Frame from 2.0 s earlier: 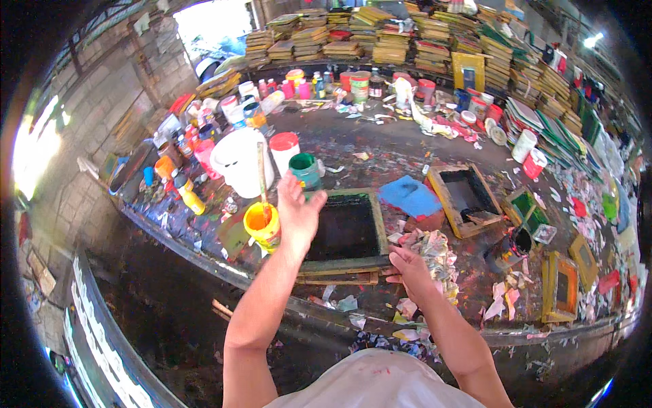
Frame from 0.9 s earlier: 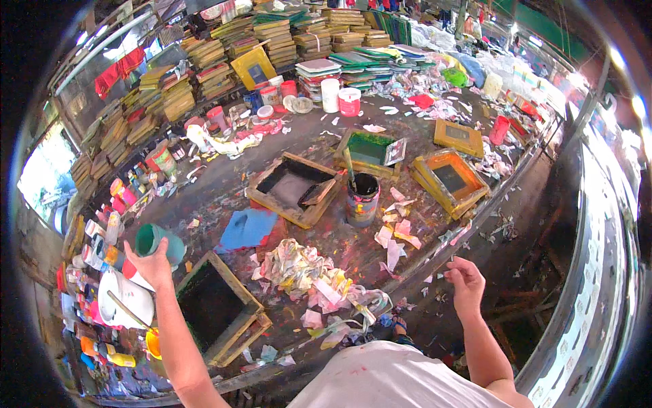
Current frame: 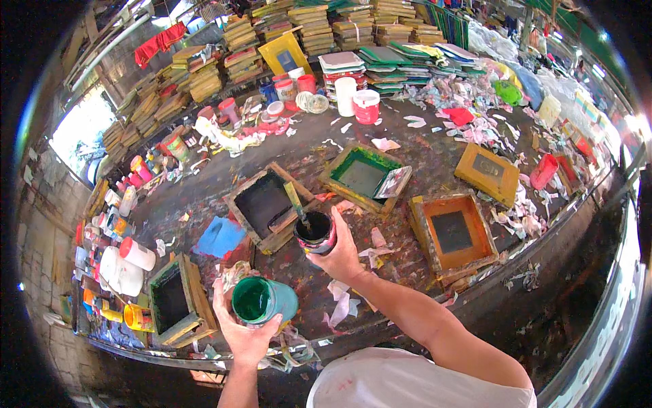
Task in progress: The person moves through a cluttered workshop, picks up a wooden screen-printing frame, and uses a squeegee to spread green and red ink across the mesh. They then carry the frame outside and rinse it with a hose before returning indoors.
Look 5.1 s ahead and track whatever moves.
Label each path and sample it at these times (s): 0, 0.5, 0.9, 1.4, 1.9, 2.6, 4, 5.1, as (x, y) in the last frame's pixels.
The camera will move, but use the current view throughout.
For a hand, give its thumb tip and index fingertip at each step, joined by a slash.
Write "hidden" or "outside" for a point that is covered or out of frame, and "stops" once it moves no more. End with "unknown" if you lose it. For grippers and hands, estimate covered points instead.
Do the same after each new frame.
teal jar of green ink: (263, 301) (280, 273) stops
black ink jar with stick: (316, 235) (428, 140) (443, 155) stops
green-inked wooden screen frame: (365, 177) (365, 177) (365, 177) (364, 177) (359, 167) (347, 184) (354, 279) (354, 279)
whitish squeegee with green ink: (393, 183) (393, 183) (393, 183) (393, 184) (384, 191) (375, 246) (360, 295) (389, 259)
left hand: (280, 317)/(216, 281) (294, 287)/(241, 257) (349, 277)/(330, 246) (357, 201)/(333, 187) (342, 183)/(325, 163) (298, 227)/(279, 185) (343, 326)/(330, 303) (347, 328)/(336, 304)
right hand: (313, 256)/(342, 208) (414, 150)/(450, 120) (433, 163)/(462, 137) (477, 186)/(489, 157) (512, 230)/(513, 214) (358, 285)/(350, 280) (386, 299)/(371, 290) (397, 272)/(398, 258)

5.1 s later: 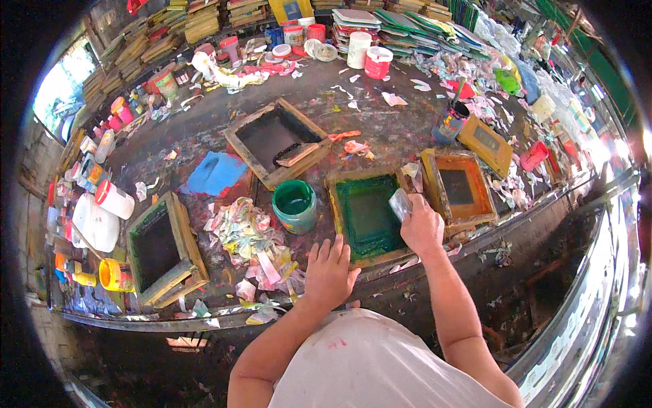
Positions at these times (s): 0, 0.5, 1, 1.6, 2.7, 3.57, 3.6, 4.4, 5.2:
teal jar of green ink: (294, 205) (294, 205) (294, 205) (294, 205) (319, 211) (298, 194) (298, 191) (296, 195) (315, 202)
whitish squeegee with green ink: (400, 204) (379, 222) (359, 237) (362, 184) (347, 176) (386, 212) (388, 208) (359, 213) (392, 165)
left hand: (356, 273)/(346, 246) (354, 273)/(345, 247) (354, 273)/(337, 234) (312, 243)/(267, 222) (338, 233)/(306, 191) (319, 208)/(274, 176) (319, 208)/(276, 175) (295, 251)/(248, 216) (331, 215)/(298, 184)
right hand: (410, 217)/(412, 202) (394, 224)/(385, 207) (369, 232)/(360, 222) (384, 180)/(372, 162) (370, 183)/(366, 167) (412, 211)/(399, 204) (410, 214)/(398, 209) (369, 218)/(369, 217) (415, 174)/(420, 158)

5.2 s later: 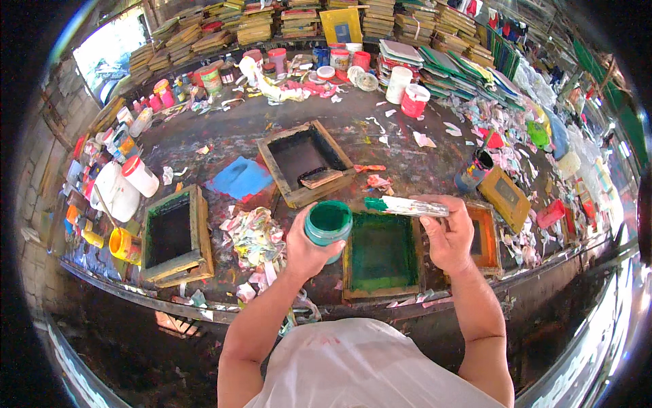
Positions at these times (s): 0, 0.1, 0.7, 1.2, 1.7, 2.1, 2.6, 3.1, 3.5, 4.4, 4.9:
teal jar of green ink: (328, 227) (334, 235) (340, 244) (320, 221) (313, 207) (315, 213) stops
whitish squeegee with green ink: (406, 207) (406, 214) (393, 224) (391, 244) (382, 277) (384, 276) (384, 277) (384, 277) (384, 277) (384, 277) hidden
left hand: (341, 242)/(316, 207) (346, 251)/(321, 212) (355, 266)/(328, 215) (339, 242)/(293, 193) (333, 222)/(288, 194) (310, 252)/(283, 224) (282, 292)/(279, 285) (341, 330)/(343, 327) (441, 375)/(449, 373) (549, 323)/(556, 319) (565, 315)/(568, 314)
right hand: (425, 219)/(433, 205) (422, 223)/(431, 210) (404, 229)/(410, 220) (414, 248)/(406, 239) (388, 296)/(381, 285) (380, 307)/(376, 299) (342, 342)/(338, 331) (372, 373)/(380, 372) (447, 401)/(453, 404) (526, 358)/(530, 357) (577, 317)/(571, 314)

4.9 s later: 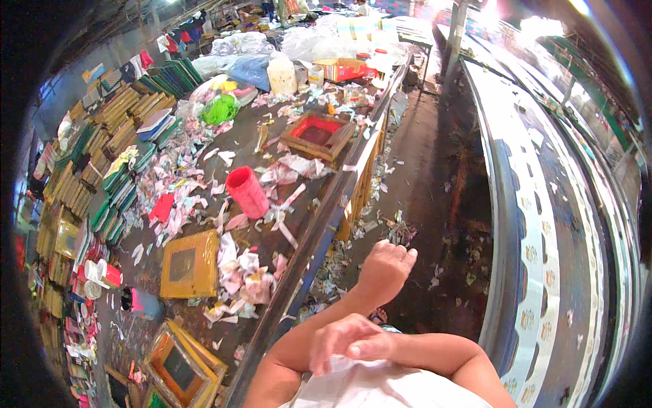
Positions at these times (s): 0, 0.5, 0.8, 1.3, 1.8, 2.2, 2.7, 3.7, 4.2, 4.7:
red-inked wooden screen frame: (317, 136) (317, 136) (317, 136) (318, 133) (302, 102) (256, 90) (268, 116) (297, 129) (291, 118) (291, 118)
brown squeegee with red ink: (338, 140) (338, 140) (338, 140) (339, 145) (324, 124) (287, 112) (313, 156) (316, 160) (306, 167) (291, 157)
crumpled pinkish-white rag: (298, 168) (298, 168) (298, 168) (298, 168) (298, 168) (306, 162) (275, 196) hidden hidden hidden
left hand: (405, 263)/(410, 252) (345, 214)/(339, 197) (322, 173)/(308, 159) (316, 155)/(296, 145) (292, 138)/(275, 128) (242, 150)/(207, 135) (273, 203)/(229, 189) (289, 183)/(270, 176) (315, 193)/(300, 188) (314, 194)/(301, 187)
right hand: (354, 353)/(330, 364) (375, 230)/(360, 250) (367, 194)/(363, 197) (371, 161)/(372, 159) (363, 119)/(364, 118) (329, 169)/(309, 163) (291, 201)/(286, 196) (333, 147)/(323, 141) (318, 157)/(306, 157) (301, 145)/(290, 146)

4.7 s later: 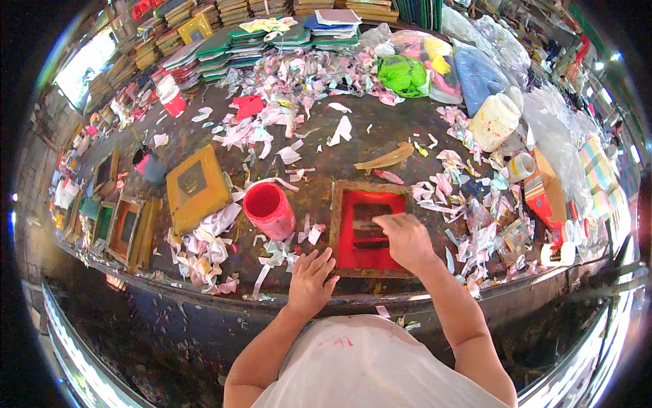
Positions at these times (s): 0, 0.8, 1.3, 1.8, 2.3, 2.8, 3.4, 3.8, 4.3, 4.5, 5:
brown squeegee with red ink: (370, 225) (357, 205) (354, 242) (361, 239) (379, 225) (410, 162) (404, 201) (395, 206) (387, 206) (368, 207) (374, 195)
pink jar of red ink: (269, 210) (269, 210) (269, 210) (269, 210) (269, 210) (322, 214) (357, 221) (352, 224) (287, 209) (273, 212) (274, 215)
left hand: (335, 279)/(333, 261) (336, 280)/(334, 260) (336, 278)/(330, 249) (336, 277)/(329, 248) (291, 232)/(249, 212) (340, 239)/(306, 194) (380, 255)/(349, 199) (368, 256)/(336, 201) (313, 225)/(264, 195) (299, 222)/(251, 199) (340, 281)/(324, 246)
right hand: (390, 230)/(380, 218) (368, 210)/(361, 195) (364, 244)/(356, 230) (363, 240)/(356, 228) (381, 213)/(369, 205) (426, 155)/(418, 128) (425, 212)/(428, 193) (416, 216)/(412, 202) (406, 216)/(402, 204) (388, 216)/(382, 207) (387, 197)/(371, 181)

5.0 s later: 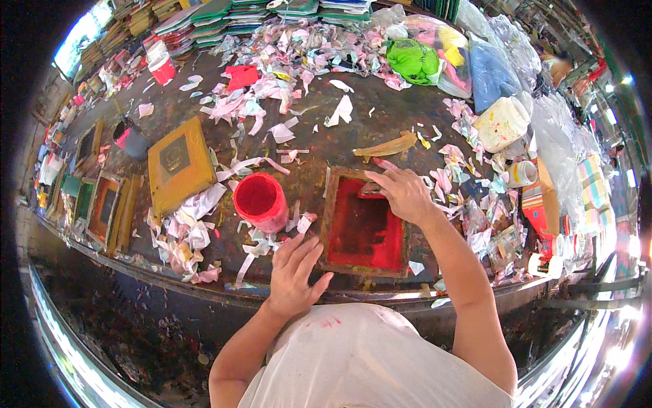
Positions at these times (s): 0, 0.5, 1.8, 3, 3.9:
brown squeegee with red ink: (373, 188) (369, 217) (368, 202) (309, 183) (279, 154)
pink jar of red ink: (261, 202) (261, 202) (261, 202) (274, 188) (279, 196)
left hand: (329, 276)/(315, 241) (348, 275)/(329, 230) (345, 271)/(325, 227) (294, 205)/(250, 168) (296, 219)/(248, 182)
right hand: (384, 189)/(370, 171) (375, 220)/(360, 200) (363, 188)/(349, 175) (319, 200)/(320, 189) (299, 155)/(300, 128)

